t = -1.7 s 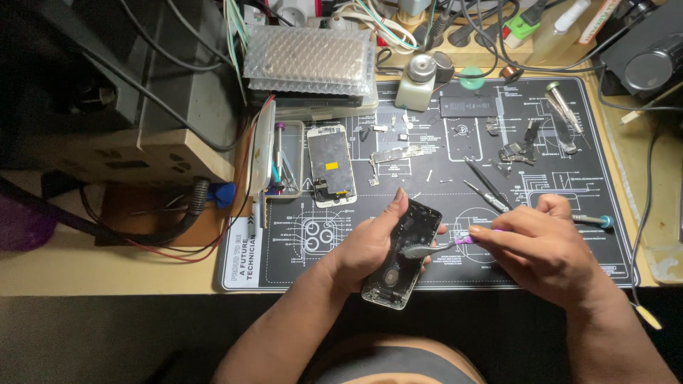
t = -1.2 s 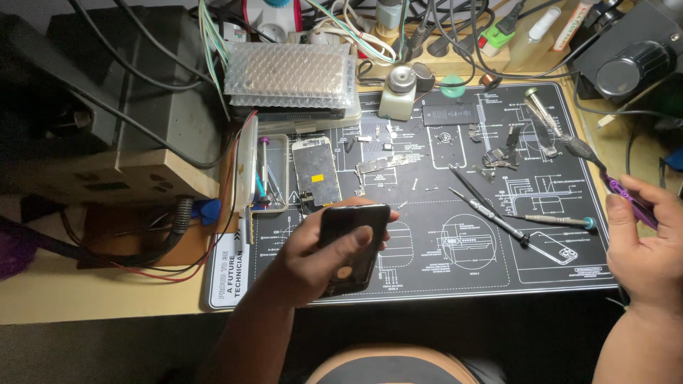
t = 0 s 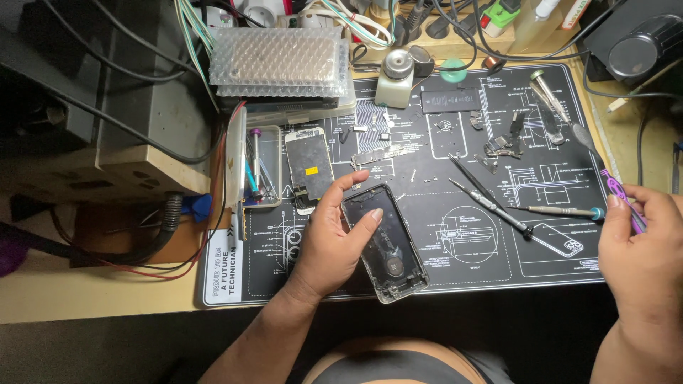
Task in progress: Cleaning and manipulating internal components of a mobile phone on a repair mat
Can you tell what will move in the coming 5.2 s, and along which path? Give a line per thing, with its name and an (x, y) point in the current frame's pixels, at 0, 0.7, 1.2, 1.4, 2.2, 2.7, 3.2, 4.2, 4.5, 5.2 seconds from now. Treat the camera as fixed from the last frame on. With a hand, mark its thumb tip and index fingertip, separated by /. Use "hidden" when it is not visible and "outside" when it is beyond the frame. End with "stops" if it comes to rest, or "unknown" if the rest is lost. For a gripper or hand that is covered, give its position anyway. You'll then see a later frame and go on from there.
phone back housing: (384, 243) (387, 253) (390, 258) (396, 255) (410, 258) (410, 260) (413, 256) (413, 254) (414, 254) (402, 255)
purple and black toothbrush: (613, 185) (585, 172) (587, 177) stops
black tweezers: (475, 182) (475, 182) (475, 182) (473, 182) (488, 169) (444, 241) (441, 238) (437, 237) (436, 235) (419, 235)
left hand: (377, 213)/(369, 176) (373, 241)/(356, 208) (386, 288)/(386, 208) (398, 283)/(387, 211) (409, 287)/(401, 228) (403, 285)/(390, 243) (405, 282)/(384, 246) (400, 279)/(387, 243) stops
right hand: (620, 199)/(626, 190) (573, 193)/(585, 188) (499, 218)/(497, 210) (502, 200)/(500, 195) (500, 182)/(506, 177) (479, 258)/(470, 242) (476, 254)/(468, 237) (483, 258)/(463, 236) (469, 255)/(454, 236) (444, 249)/(433, 239)

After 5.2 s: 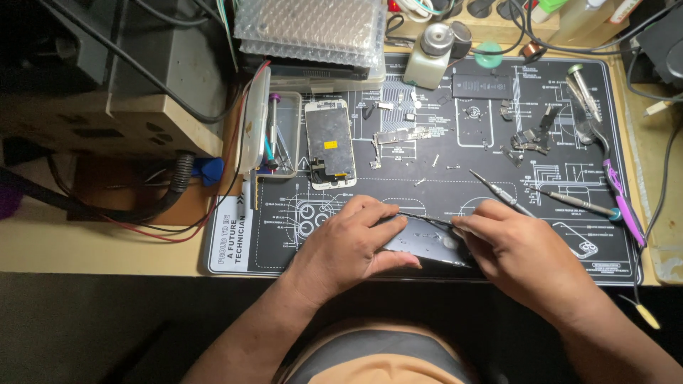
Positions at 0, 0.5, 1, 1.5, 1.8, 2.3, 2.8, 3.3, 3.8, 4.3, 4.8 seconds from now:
phone back housing: (422, 241) (415, 240) (404, 236) (394, 236) (395, 236) (400, 236) (402, 238) (402, 236) (426, 238) (416, 244) (420, 244)
black tweezers: (441, 222) (429, 218) (407, 214) (393, 211) (389, 213) (395, 214) (392, 221) (390, 222) (530, 216) (517, 224) (532, 238)
left hand: (415, 265)/(406, 226) (412, 264)/(375, 237) (414, 265)/(376, 236) (406, 265)/(375, 238) (405, 266)/(372, 240) (409, 264)/(374, 242) (408, 266)/(371, 247) (406, 267)/(370, 246) (410, 269)/(381, 237) (396, 276)/(401, 214) (407, 277)/(403, 214)
right hand: (461, 238)/(450, 228) (457, 234)/(445, 224) (431, 230)/(418, 222) (426, 231)/(417, 229) (428, 229)/(421, 227) (430, 229)/(432, 233) (431, 227)/(430, 231) (430, 225)/(425, 226) (532, 221)/(524, 204) (494, 236)/(489, 217) (609, 188)/(618, 183)

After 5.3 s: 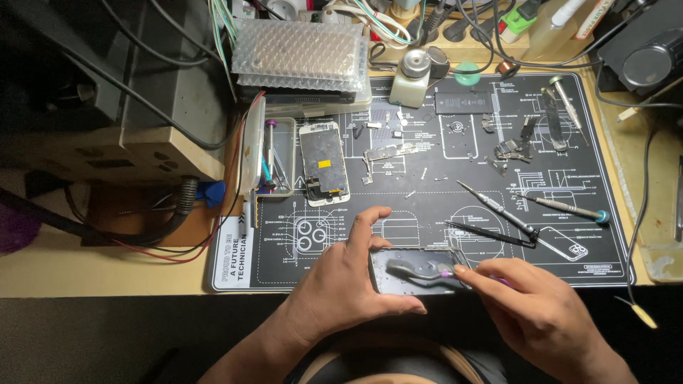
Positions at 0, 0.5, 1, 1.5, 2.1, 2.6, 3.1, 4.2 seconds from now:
phone back housing: (418, 271) (398, 267) (401, 281) (396, 270) (397, 220) (410, 202) (404, 201) (407, 223)
purple and black toothbrush: (459, 277) (522, 251) (509, 250) (494, 244) (513, 241) (501, 237) (438, 303) (468, 331)
left hand: (423, 313)/(389, 214) (391, 306)/(365, 223) (388, 323)/(376, 226) (378, 301)/(368, 223) (379, 256)/(350, 188) (390, 235)/(361, 176) (385, 233)/(359, 176) (397, 258)/(372, 192)
right hand: (485, 291)/(460, 272) (560, 278)/(531, 249) (548, 270)/(520, 248) (533, 265)/(502, 242) (535, 260)/(523, 234) (523, 262)/(509, 230) (466, 316)/(439, 298) (503, 344)/(466, 323)

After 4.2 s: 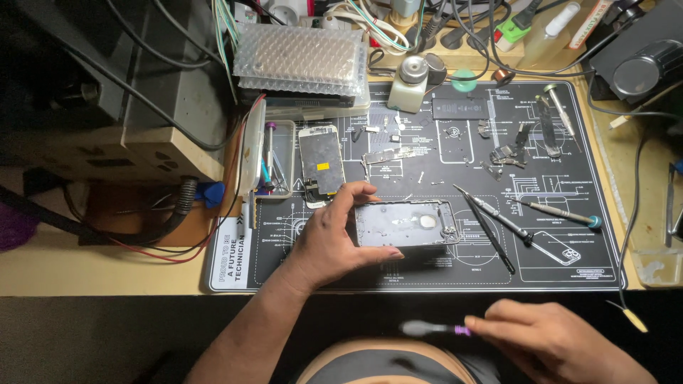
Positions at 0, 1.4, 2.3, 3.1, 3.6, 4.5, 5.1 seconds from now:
phone back housing: (404, 224) (395, 263) (406, 251) (412, 242) (415, 237) (402, 235) (393, 228)
purple and black toothbrush: (464, 331) (580, 186) (566, 197) stops
black tweezers: (490, 234) (490, 234) (460, 248) (463, 237) (451, 228) (398, 211) (381, 205)
left hand: (395, 258)/(371, 194) (367, 260)/(384, 252) (396, 269)/(391, 260) (399, 251)/(407, 250) (397, 244)/(410, 247) (391, 242)/(407, 245) (389, 244)/(407, 246)
right hand: (498, 344)/(462, 323) (582, 203)/(582, 191) (479, 275)/(473, 257) (486, 265)/(480, 251) (473, 263)/(467, 246) (441, 238)/(439, 240) (421, 225)/(420, 229)

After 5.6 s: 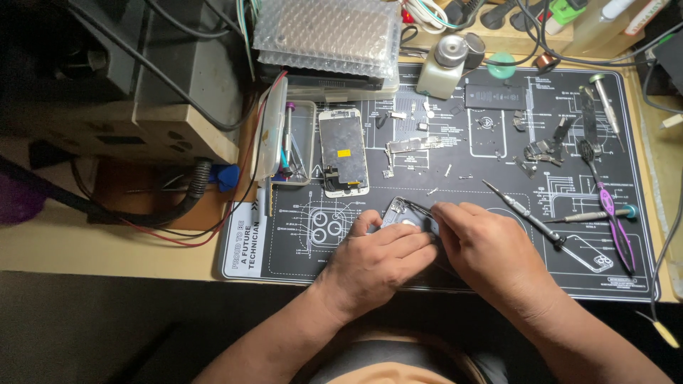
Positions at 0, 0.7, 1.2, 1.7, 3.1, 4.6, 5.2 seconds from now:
right hand: (442, 223)/(445, 224) (440, 210)/(426, 206) (438, 209)/(427, 206) (445, 216)/(435, 210) (433, 229)/(425, 223) (440, 223)/(442, 223) (448, 220)/(449, 222)

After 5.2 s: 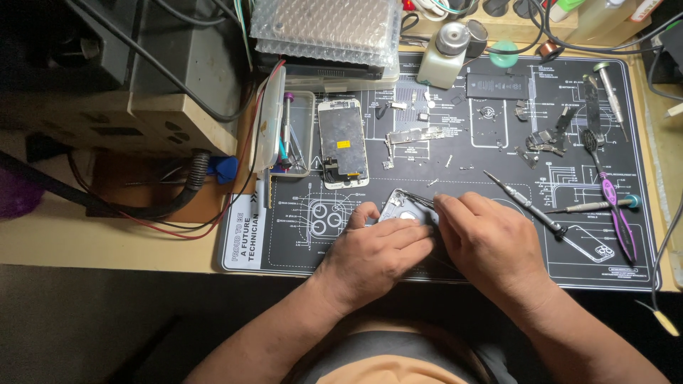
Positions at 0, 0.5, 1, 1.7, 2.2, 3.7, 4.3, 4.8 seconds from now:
phone back housing: (416, 217) (415, 216) (415, 216) (414, 215) (409, 209) (436, 231) (404, 235) (391, 269)
purple and black toothbrush: (609, 192) (609, 192) (609, 192) (609, 192) (609, 192) (609, 192) (616, 190) (642, 205)
black tweezers: (424, 202) (421, 203) (420, 201) (418, 199) (404, 215) (463, 188) (518, 231) (518, 231)
left hand: (421, 245)/(432, 241) (422, 244)/(431, 242) (421, 245)/(431, 241) (421, 247)/(429, 243) (416, 249)/(417, 251) (428, 250)/(436, 242) (391, 237)/(394, 249) (368, 262)/(384, 275)
right hand: (449, 210)/(449, 213) (445, 214)/(444, 217) (445, 211)/(441, 212) (436, 211)/(434, 209) (432, 230)/(426, 229) (477, 201)/(465, 194) (604, 203)/(628, 194) (639, 216)/(654, 217)

